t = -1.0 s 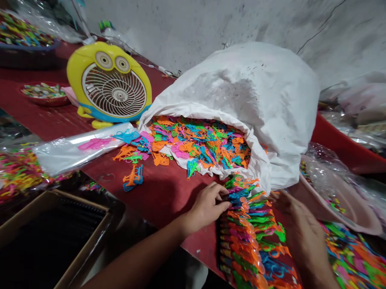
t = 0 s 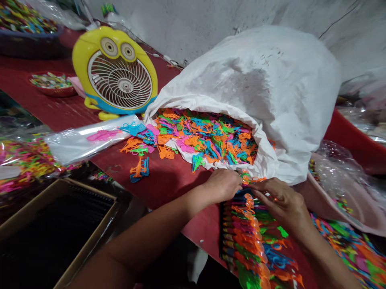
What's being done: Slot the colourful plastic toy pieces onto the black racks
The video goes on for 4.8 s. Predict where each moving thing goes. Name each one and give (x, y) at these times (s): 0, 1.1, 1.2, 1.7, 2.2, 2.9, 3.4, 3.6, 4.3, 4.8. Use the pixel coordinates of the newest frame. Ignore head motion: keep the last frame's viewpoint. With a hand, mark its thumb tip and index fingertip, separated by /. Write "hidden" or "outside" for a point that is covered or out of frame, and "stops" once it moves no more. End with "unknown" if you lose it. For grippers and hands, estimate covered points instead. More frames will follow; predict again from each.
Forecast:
black rack filled with colourful toy pieces: (253, 237) (253, 233) (245, 228) (227, 201) (234, 198) (231, 199) (232, 198) (233, 194) (240, 199) (230, 198)
bunch of orange and green toy pieces: (281, 197) (281, 197) (281, 197) (281, 197) (268, 192) (266, 214) (264, 212) (261, 216) (247, 230) (245, 234)
left hand: (242, 187)/(238, 187) (231, 287)/(228, 233) (230, 267)/(225, 225) (212, 227)/(213, 217) (224, 229)/(216, 217) (220, 229)/(216, 209) (212, 228)/(213, 210) (210, 222)/(211, 209) (217, 213)/(213, 206) (200, 214)/(205, 213)
right hand: (254, 191)/(250, 188) (261, 260)/(248, 242) (259, 259)/(246, 240) (315, 252)/(306, 238) (278, 203)/(270, 196) (271, 223)/(268, 216) (272, 225)/(264, 214) (268, 228)/(262, 222) (257, 225)/(243, 216) (258, 235)/(248, 227)

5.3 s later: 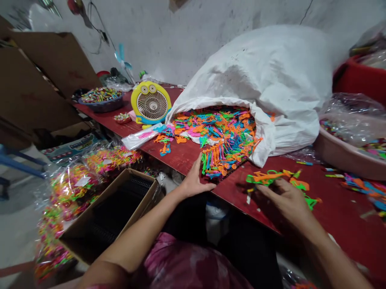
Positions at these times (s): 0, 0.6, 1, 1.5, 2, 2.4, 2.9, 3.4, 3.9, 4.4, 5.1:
black rack filled with colourful toy pieces: (227, 157) (225, 156) (224, 156) (223, 154) (224, 155) (221, 153) (226, 153) (234, 154) (234, 150) (232, 148) (230, 147)
bunch of orange and green toy pieces: (246, 187) (238, 186) (227, 188) (224, 187) (217, 184) (213, 183) hidden hidden hidden hidden hidden
left hand: (214, 186)/(204, 153) (215, 181)/(215, 154) (210, 179)/(214, 160) (208, 176)/(214, 161) (210, 175)/(213, 162) (211, 184)/(209, 169) (215, 175)/(210, 175) (221, 174)/(212, 175) (218, 169)/(213, 172) (215, 168)/(215, 154) (210, 160)/(208, 157)

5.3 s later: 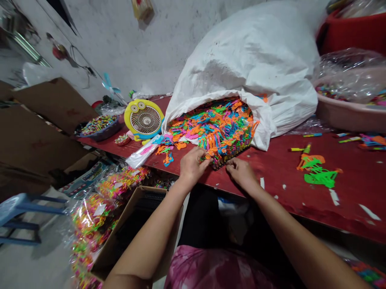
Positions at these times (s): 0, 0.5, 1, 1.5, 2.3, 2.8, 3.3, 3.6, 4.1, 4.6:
black rack filled with colourful toy pieces: (228, 140) (230, 139) (229, 137) (227, 141) (227, 145) (226, 148) (233, 148) (236, 149) (238, 149) (244, 147)
left hand: (210, 159)/(207, 159) (212, 158)/(208, 161) (213, 159)/(211, 160) (216, 172)/(214, 170) (214, 165)/(212, 173) (211, 167)/(207, 175) (202, 166)/(197, 163) (214, 159)/(210, 147) (218, 154)/(216, 154) (228, 154)/(227, 152)
right hand: (229, 166)/(227, 167) (217, 167)/(217, 165) (215, 166)/(216, 168) (231, 162)/(230, 160) (249, 147)/(247, 140) (253, 152)/(251, 149) (258, 159)/(257, 158) stops

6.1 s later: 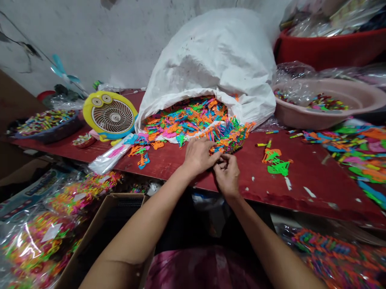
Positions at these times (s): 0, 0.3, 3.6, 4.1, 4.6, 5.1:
black rack filled with colourful toy pieces: (228, 137) (227, 137) hidden (243, 161) (224, 141) (207, 135)

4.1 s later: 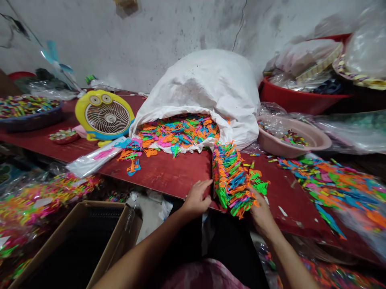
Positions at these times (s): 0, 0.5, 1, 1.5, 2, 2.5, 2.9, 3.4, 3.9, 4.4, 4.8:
black rack filled with colourful toy pieces: (230, 178) (218, 159) (204, 151) (198, 159) (204, 163) (204, 164) (204, 164) (208, 163) stops
left hand: (213, 194)/(214, 178) (203, 169)/(207, 172) (178, 153)/(183, 154) (174, 162)/(178, 158) (180, 170)/(180, 166) (163, 166)/(165, 158) (186, 170)/(185, 165) (193, 169)/(191, 166) (191, 168)/(191, 165) (188, 168)/(189, 162) (167, 169)/(175, 170)
right hand: (239, 192)/(237, 181) (231, 181)/(228, 169) (206, 175)/(203, 164) (202, 180)/(195, 173) (203, 185)/(200, 181) (207, 184)/(205, 180) (198, 173)/(194, 163) (199, 168)/(194, 162) (197, 184)/(196, 180) (188, 182)/(188, 181) (188, 182)/(187, 181)

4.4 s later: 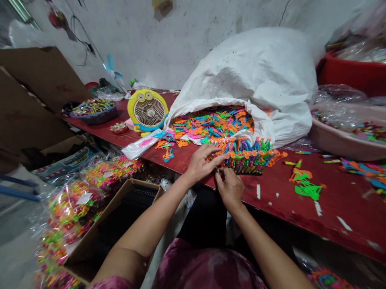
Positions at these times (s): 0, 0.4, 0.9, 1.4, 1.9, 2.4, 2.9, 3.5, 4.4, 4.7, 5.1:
black rack filled with colourful toy pieces: (244, 157) (242, 156) (242, 156) (242, 156) (243, 155) (269, 164) (276, 164) (275, 164) (291, 170) stops
bunch of pink and green toy pieces: hidden (207, 167) (206, 172) (188, 161) stops
small green and orange toy bunch: hidden (216, 168) (223, 178) (298, 177) (293, 167) (306, 163) (306, 163) (306, 163) hidden hidden hidden
left hand: (223, 157)/(223, 152) (201, 157)/(207, 159) (211, 178)/(206, 166) (187, 166)/(188, 157) (217, 166)/(209, 156) (253, 206)/(244, 181) (253, 184)/(249, 174) (252, 188)/(251, 177) (265, 190)/(263, 184) (269, 192)/(266, 186) (266, 189)/(265, 185)
right hand: (219, 173)/(219, 172) (220, 173)/(219, 172) (232, 187)/(230, 184) (297, 187)/(301, 189) (292, 178)/(293, 176) (295, 193)/(302, 184) (265, 185)/(277, 183) (273, 188)/(279, 188) (294, 197)/(290, 196) (299, 197)/(296, 198) (298, 197)/(297, 200)

